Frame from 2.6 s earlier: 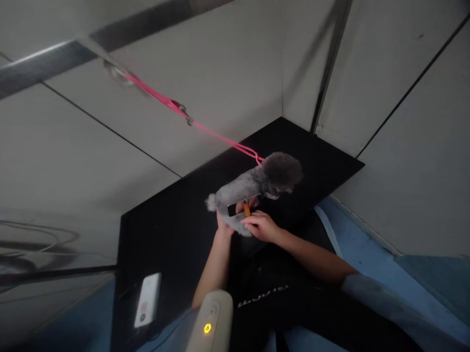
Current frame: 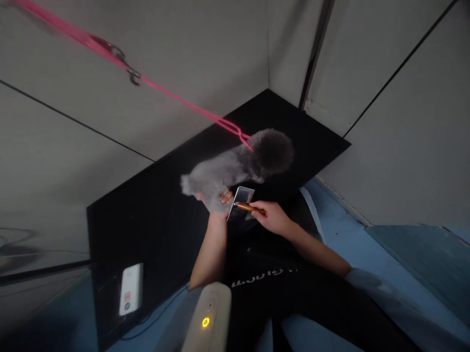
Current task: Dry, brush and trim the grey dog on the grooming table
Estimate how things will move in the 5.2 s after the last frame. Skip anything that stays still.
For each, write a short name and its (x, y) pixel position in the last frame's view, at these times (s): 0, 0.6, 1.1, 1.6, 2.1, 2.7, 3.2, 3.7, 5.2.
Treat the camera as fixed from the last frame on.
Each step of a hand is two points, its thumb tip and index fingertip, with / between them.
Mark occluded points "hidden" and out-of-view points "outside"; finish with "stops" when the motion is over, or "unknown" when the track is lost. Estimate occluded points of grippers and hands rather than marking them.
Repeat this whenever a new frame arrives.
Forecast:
slicker brush with orange handle: (243, 205) (246, 210) (242, 226) (242, 228) (240, 236) (240, 218) (238, 214) (239, 206) (234, 175)
small grey dog: (236, 168) (240, 166) (243, 170) (240, 171) (240, 171) (238, 170) (236, 168) (237, 170) (248, 161)
left hand: (196, 187)/(217, 199) (218, 186)/(241, 192) (238, 199)/(239, 208) (239, 210)/(244, 215) (241, 236)/(243, 234) (246, 238)/(244, 240) (240, 242)/(243, 245) (225, 244)/(229, 251) (208, 192)/(225, 186)
right hand: (262, 215)/(255, 212) (255, 231)/(254, 227) (251, 233)/(250, 232) (247, 221)/(250, 220) (247, 224)/(251, 220) (240, 218)/(238, 212) (240, 220)/(240, 216) (245, 209)/(246, 206) (244, 194)/(239, 188)

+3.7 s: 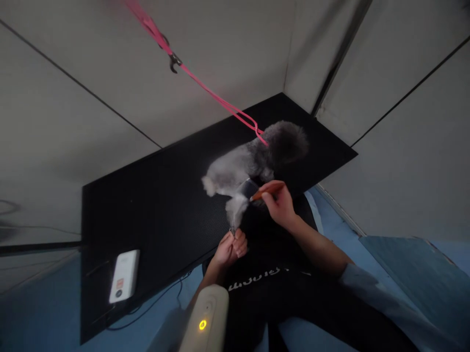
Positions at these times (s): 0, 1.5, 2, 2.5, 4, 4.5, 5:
slicker brush with orange handle: (254, 196) (254, 164) (244, 189) (246, 228) (290, 183) (288, 194) (275, 175)
small grey dog: (251, 162) (259, 156) (260, 159) (262, 166) (268, 146) (260, 145) (252, 144)
left hand: (234, 233)/(235, 241) (219, 180)/(235, 178) (241, 191)/(240, 194) (238, 168)/(240, 172) (284, 170)/(282, 169) unknown
right hand: (259, 200)/(260, 197) (262, 184)/(255, 178) (246, 221)/(240, 222) (242, 232)/(237, 235) (278, 207)/(272, 202) (281, 195)/(275, 192) (278, 189)/(271, 185)

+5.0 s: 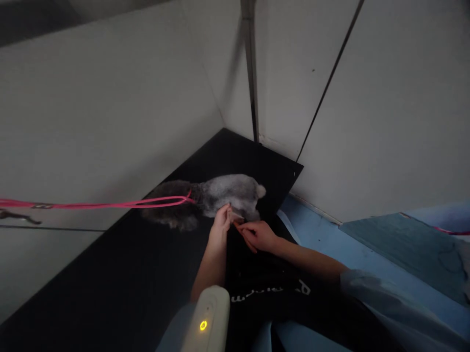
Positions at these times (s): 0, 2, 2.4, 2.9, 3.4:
slicker brush with orange handle: (239, 224) (266, 230) (270, 245) (255, 219) (248, 227)
small grey dog: (208, 198) (200, 208) (196, 208) (202, 205) (204, 208)
left hand: (233, 203)/(232, 208) (238, 200)/(245, 199) (255, 222)/(252, 221) (255, 237)/(256, 243) (243, 237)/(246, 245)
right hand: (245, 239)/(238, 236) (265, 241)/(260, 242) (270, 256)/(266, 243) (259, 210)/(262, 212) (251, 207)/(254, 209)

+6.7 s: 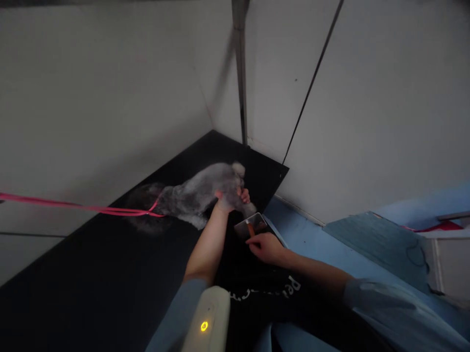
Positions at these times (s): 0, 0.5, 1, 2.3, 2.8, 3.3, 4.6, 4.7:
slicker brush with orange handle: (250, 229) (248, 209) (245, 216) (234, 230) (236, 220) (233, 225) (239, 230) (252, 233)
small grey dog: (196, 196) (194, 193) (187, 197) (183, 208) hidden hidden (190, 200) (193, 201)
left hand: (228, 178)/(234, 194) (240, 184)/(241, 187) (233, 179)/(238, 182) (227, 202)/(226, 203) unknown
right hand: (249, 238)/(242, 237) (246, 230)/(243, 230) (246, 233)/(239, 230) (237, 237)/(230, 238) (232, 235)/(225, 235) (237, 239)/(229, 241) (252, 232)/(244, 232) (254, 231)/(248, 234)

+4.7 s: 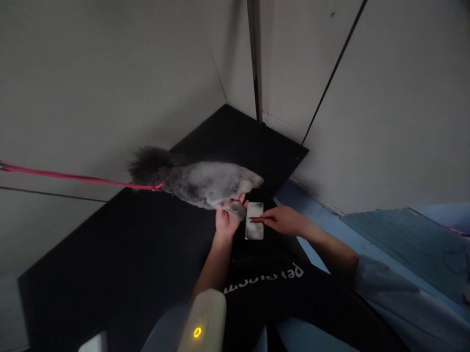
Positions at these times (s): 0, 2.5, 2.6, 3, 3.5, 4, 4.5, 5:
slicker brush with orange handle: (256, 220) (221, 237) (219, 218) (219, 212) (226, 239) (226, 230) (201, 228) (210, 230)
small grey dog: (197, 182) (203, 196) (200, 193) (198, 192) (191, 190) (183, 188) (187, 191) (193, 192)
left hand: (223, 197)/(228, 200) (207, 211)/(213, 212) (206, 209)/(211, 210) (205, 206)/(210, 205) unknown
right hand: (258, 218)/(251, 220) (221, 242)/(227, 248) (221, 236)/(226, 242) (225, 229)/(228, 236) (225, 236)/(234, 240) (236, 252)/(236, 241) (198, 211)/(202, 207) (211, 208)/(216, 202)

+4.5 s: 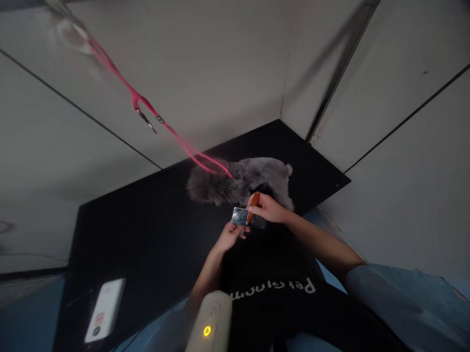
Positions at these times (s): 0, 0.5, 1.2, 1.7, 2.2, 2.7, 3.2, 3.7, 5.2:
slicker brush with orange handle: (249, 215) (254, 220) (263, 209) (260, 213) (257, 230) (259, 246) (259, 249) (251, 243) (250, 238)
small grey dog: (240, 181) (241, 184) (239, 191) (239, 188) (241, 189) (241, 188) (242, 188) (241, 188) (240, 194)
left hand: (247, 225)/(246, 225) (254, 233)/(253, 229) (240, 244)/(240, 254) (232, 251)/(233, 258) (250, 250)/(247, 254) (251, 250)/(249, 256) (251, 254)/(249, 265) (229, 253)/(227, 267) (230, 255)/(228, 269)
right hand: (252, 199)/(254, 197) (261, 201)/(265, 197) (262, 208)/(265, 205) (264, 210)/(265, 208) (260, 216)/(264, 212) (265, 224)/(267, 220) (267, 229)/(269, 225) (264, 228)/(265, 224) (257, 231)/(259, 225)

